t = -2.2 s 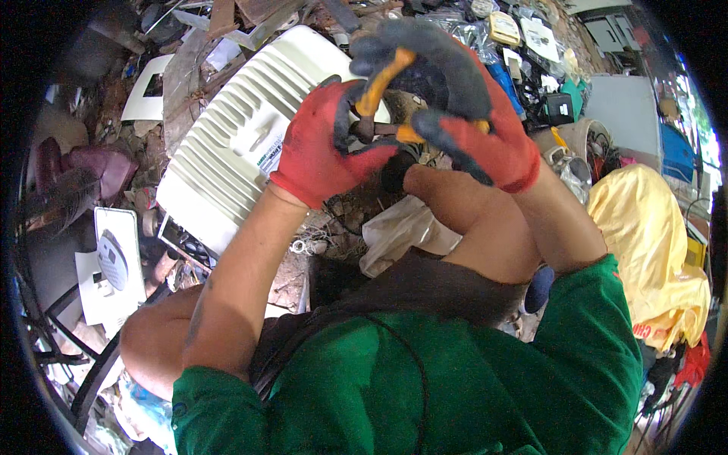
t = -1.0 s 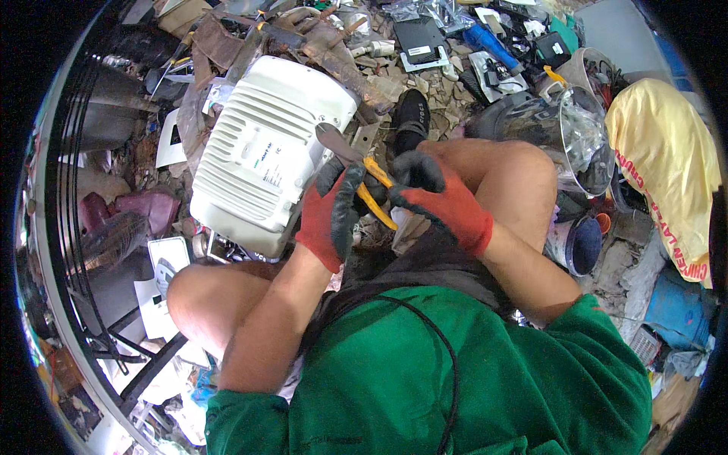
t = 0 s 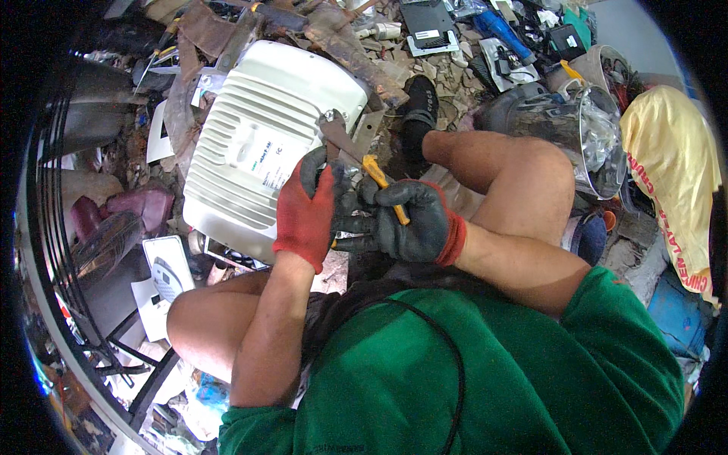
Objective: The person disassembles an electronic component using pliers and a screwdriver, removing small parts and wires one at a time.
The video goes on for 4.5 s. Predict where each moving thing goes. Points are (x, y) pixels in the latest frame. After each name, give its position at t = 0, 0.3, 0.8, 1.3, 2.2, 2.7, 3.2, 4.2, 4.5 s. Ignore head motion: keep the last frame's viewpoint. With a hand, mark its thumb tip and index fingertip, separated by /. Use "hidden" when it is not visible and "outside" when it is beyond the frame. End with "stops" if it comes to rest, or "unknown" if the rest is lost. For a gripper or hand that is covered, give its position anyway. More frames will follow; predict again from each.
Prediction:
yellow-handled pliers: (353, 163) (341, 162) (340, 157) (337, 158) (345, 164) (341, 151) (350, 168) (355, 181) (353, 175)
left hand: (328, 169)/(326, 157) (321, 166)/(308, 160) (324, 176)/(302, 153) (320, 174)/(300, 150) (321, 185)/(306, 152) (304, 196)/(229, 146) (303, 220)/(236, 155) (308, 229)/(269, 165) (307, 220)/(265, 153)
right hand: (378, 191)/(352, 189) (358, 197)/(332, 190) (353, 193)/(315, 192) (338, 197)/(316, 201) (359, 215)/(350, 216) (365, 205)/(331, 191) (353, 255)/(341, 242) (396, 246)/(375, 238) (391, 244)/(370, 231)

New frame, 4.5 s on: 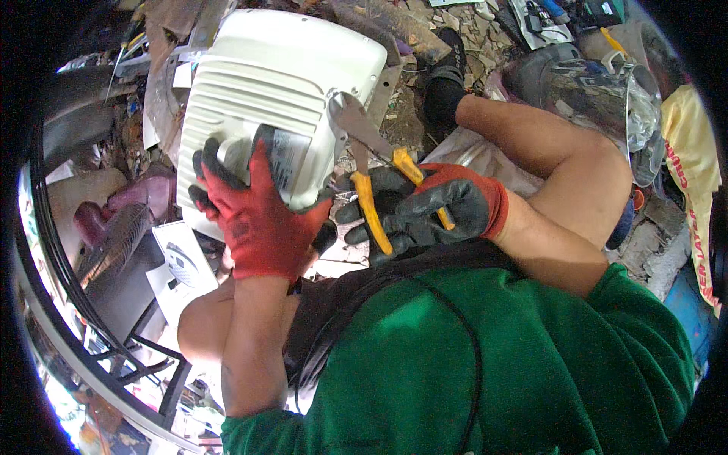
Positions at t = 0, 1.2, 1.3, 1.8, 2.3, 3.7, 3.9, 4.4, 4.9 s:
yellow-handled pliers: (373, 154) (431, 55) (418, 53) (408, 47) (394, 41) (350, 46) (348, 50) (341, 88) (359, 55)
white ribbed electronic housing: (279, 119) (281, 118) (275, 121) (274, 116) (277, 117) (271, 120) (271, 122) (267, 123) (264, 126)
left hand: (321, 206)/(263, 137) (332, 177)/(272, 121) (332, 177)/(270, 122) (334, 182)/(274, 122) (337, 176)/(275, 118) (336, 39)/(355, 11) (334, 40)/(357, 10) (331, 47)/(362, 24) (329, 39)/(358, 14)
right hand: (420, 237)/(395, 219) (504, 84)/(467, 47) (492, 76)/(450, 48) (484, 70)/(437, 43) (481, 58)/(429, 36) (427, 85)/(423, 46) (410, 86)/(419, 45) (332, 120)/outside (415, 256)/outside

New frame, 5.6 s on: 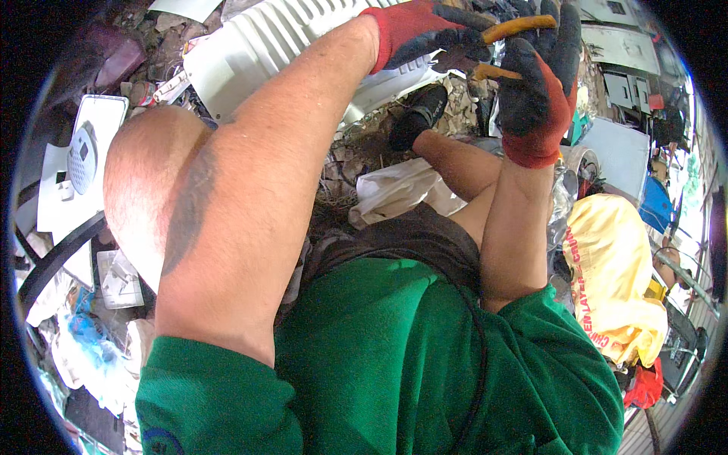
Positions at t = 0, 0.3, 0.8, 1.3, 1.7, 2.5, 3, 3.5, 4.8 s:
yellow-handled pliers: (472, 55) (468, 51) (471, 57) (463, 60) (455, 58) (453, 61) (445, 61) (436, 72) (414, 50)
white ribbed electronic housing: (301, 57) (294, 59) (306, 57) (304, 57) (304, 56) (305, 57) (306, 66) (313, 68) (326, 56)
left hand: (478, 47)/(487, 49) (478, 34)/(490, 40) (478, 45)/(481, 47) (465, 40)/(476, 44) (460, 52)/(470, 49) (447, 46)/(460, 44) (463, 29)/(457, 43) (440, 28)/(443, 34) (426, 17)/(436, 17)
right hand: (522, 68)/(556, 37) (511, 64)/(531, 37) (503, 79)/(516, 56) (500, 59)/(526, 28) (502, 59)/(527, 28) (502, 52)/(529, 21) (501, 60)/(530, 25) (499, 47)/(531, 16) (498, 50)/(524, 24)

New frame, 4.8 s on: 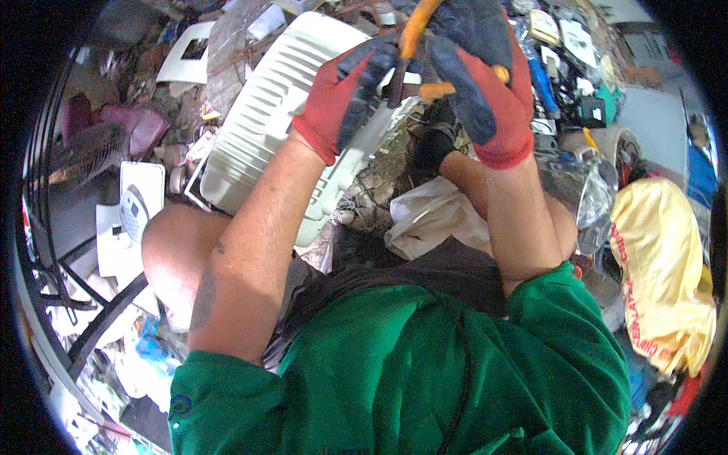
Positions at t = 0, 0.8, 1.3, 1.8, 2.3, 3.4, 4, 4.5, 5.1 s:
yellow-handled pliers: (406, 74) (563, 231) (563, 231) (563, 231) (563, 231) (563, 231) hidden hidden hidden
white ribbed electronic housing: (298, 125) (311, 125) (301, 122) (299, 122) (300, 92) (316, 88) (266, 192) stops
black and orange screwdriver: hidden outside outside outside outside outside outside outside (433, 47)
left hand: (376, 54)/(393, 46) (356, 37)/(388, 31) (227, 59)/(212, 47) (212, 121)/(201, 115) (198, 92)/(191, 85) unknown
right hand: (462, 64)/(484, 20) (383, 111)/(389, 85) (375, 104)/(384, 82) (380, 103)/(390, 83) (392, 98)/(398, 85) (404, 113)/(409, 57) outside outside (451, 29)/outside

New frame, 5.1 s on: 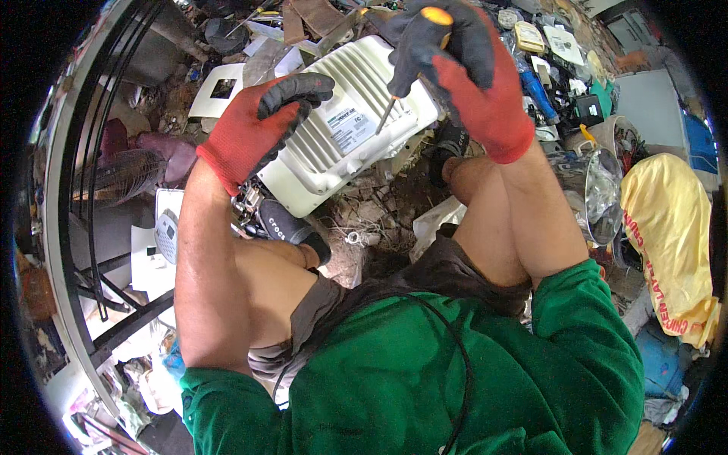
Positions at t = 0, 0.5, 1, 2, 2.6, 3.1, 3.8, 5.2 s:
black and orange screwdriver: (409, 66) (342, 120) (313, 152) (321, 184) (310, 223) (300, 217) (299, 220) (339, 207)
left hand: (299, 110)/(318, 86) (316, 170)/(327, 141) (310, 182)/(322, 169) (316, 193)/(323, 180) (306, 173)/(332, 150) (294, 161)/(321, 139) (300, 159)/(328, 135) (298, 169)/(328, 141)
right hand: (426, 54)/(420, 9) (350, 132)/(327, 64) (313, 167)/(274, 111) (333, 199)/(289, 155) (335, 218)/(303, 186) (317, 201)/(316, 174) (333, 207)/(298, 175) (374, 211)/(368, 171)

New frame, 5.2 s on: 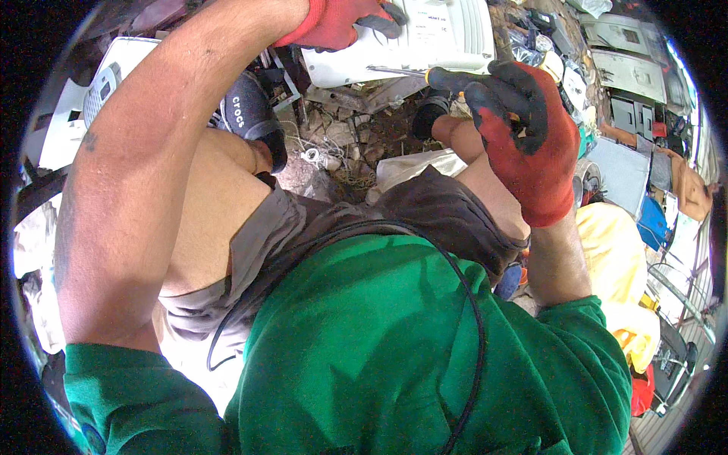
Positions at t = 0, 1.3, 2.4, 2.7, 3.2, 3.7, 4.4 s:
white ribbed electronic housing: (409, 40) (409, 40) (409, 40) (409, 40) (409, 40) (389, 29) (393, 18)
black and orange screwdriver: (450, 80) (443, 70) (430, 55) (417, 59) (426, 64) (429, 61) (449, 58)
left hand: (349, 32)/(395, 26) (346, 32)/(385, 23) (347, 31)/(391, 28) (347, 30)/(392, 29) (352, 30)/(395, 32) outside (345, 9)/(341, 23)
right hand: (473, 108)/(498, 69) (469, 91)/(489, 53) (458, 57)/(471, 26) (450, 73)/(463, 35) (447, 86)/(445, 29) (454, 88)/(437, 25) (468, 77)/(445, 64)

